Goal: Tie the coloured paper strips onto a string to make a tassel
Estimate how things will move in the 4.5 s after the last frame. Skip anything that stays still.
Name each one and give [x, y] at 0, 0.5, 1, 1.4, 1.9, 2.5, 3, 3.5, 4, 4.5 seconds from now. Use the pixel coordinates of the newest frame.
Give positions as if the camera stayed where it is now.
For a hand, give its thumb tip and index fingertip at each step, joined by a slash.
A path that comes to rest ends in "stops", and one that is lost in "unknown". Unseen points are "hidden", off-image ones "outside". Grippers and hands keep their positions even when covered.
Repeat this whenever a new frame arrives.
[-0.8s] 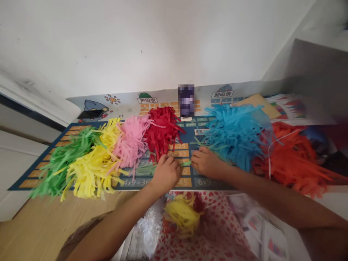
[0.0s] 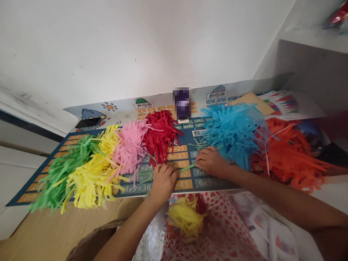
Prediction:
green fringed paper strip: [186, 168] [186, 168] [188, 168] [188, 168] [192, 221] [187, 185] [188, 199] [187, 207] [186, 205] [181, 210]
left hand: [177, 174]/[179, 173] [174, 171]/[174, 175] [184, 176]/[186, 172] [185, 171]/[186, 171] [184, 186]/[187, 187] [184, 183]/[187, 183] [184, 181]/[187, 177] [190, 190]/[195, 189] [185, 186]/[191, 189] [177, 176]/[178, 183]
right hand: [195, 163]/[197, 165] [196, 163]/[197, 163] [192, 166]/[195, 168] [191, 169]/[194, 170] [187, 191]/[190, 191] [192, 179]/[187, 178] [192, 186]/[182, 171] [193, 189]/[188, 183] [187, 177]/[190, 184] [191, 143]/[190, 143]

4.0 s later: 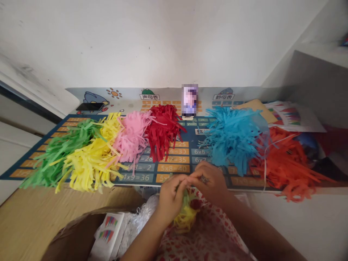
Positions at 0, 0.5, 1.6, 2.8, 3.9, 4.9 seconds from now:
green fringed paper strip: [186, 197] [179, 201] [177, 204] [187, 188] [189, 197] [186, 204]
left hand: [186, 179]/[191, 183] [179, 169]/[178, 177] [188, 178]/[184, 182] [192, 173]/[195, 174] [201, 189]/[200, 187] [191, 177]/[187, 175]
right hand: [189, 171]/[191, 178] [193, 140]/[192, 140] [188, 180]/[193, 183] [196, 170]/[194, 175] [198, 185]/[201, 187] [195, 132]/[196, 127]

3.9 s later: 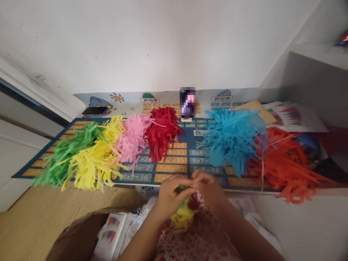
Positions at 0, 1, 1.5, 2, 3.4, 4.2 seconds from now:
green fringed paper strip: [183, 196] [180, 202] [174, 197] [177, 195] [187, 200] [194, 202]
left hand: [196, 189]/[194, 186] [186, 176]/[182, 175] [176, 174]/[172, 176] [178, 171]/[176, 173] [189, 178]/[185, 177] [196, 184]/[192, 183]
right hand: [192, 185]/[196, 187] [192, 133]/[193, 128] [190, 107]/[191, 108] [179, 173]/[177, 173] [191, 174]/[189, 177] [195, 176]/[193, 179]

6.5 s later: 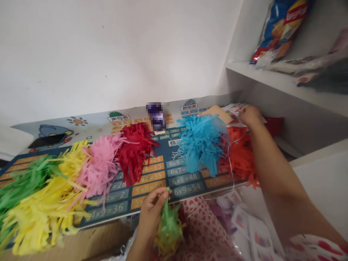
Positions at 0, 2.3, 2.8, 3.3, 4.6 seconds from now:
green fringed paper strip: [169, 221] [161, 220] [160, 214] [162, 215] [167, 234]
white string: [229, 154] hidden [245, 153] [244, 160] hidden
left hand: [168, 193]/[167, 191] [188, 230]/[191, 230] [186, 234]/[193, 227] [184, 231]/[190, 225] unknown

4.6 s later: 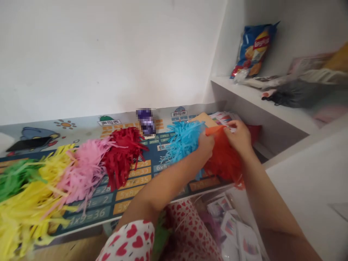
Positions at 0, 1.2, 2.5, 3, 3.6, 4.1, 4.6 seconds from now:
orange fringed paper strip: [216, 131] [145, 175] [156, 180] [153, 188] [154, 187] [154, 188] [159, 185]

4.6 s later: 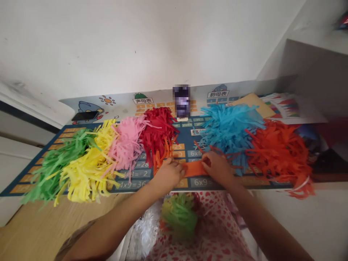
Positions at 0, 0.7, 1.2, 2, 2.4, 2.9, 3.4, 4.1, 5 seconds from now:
left hand: [182, 174]/[183, 173] [184, 175]/[182, 172] [180, 172]/[181, 172] [176, 176]/[177, 176] [176, 169]/[174, 173] [177, 168]/[173, 171] [184, 174]/[183, 169] [180, 176]/[184, 175] [179, 170]/[175, 174]
right hand: [205, 162]/[203, 160] [197, 167]/[198, 170] [198, 165]/[196, 166] [202, 169]/[202, 170] [200, 164]/[204, 168] [200, 164]/[206, 167] [197, 170]/[197, 172] [201, 167]/[200, 170] [202, 165]/[206, 167]

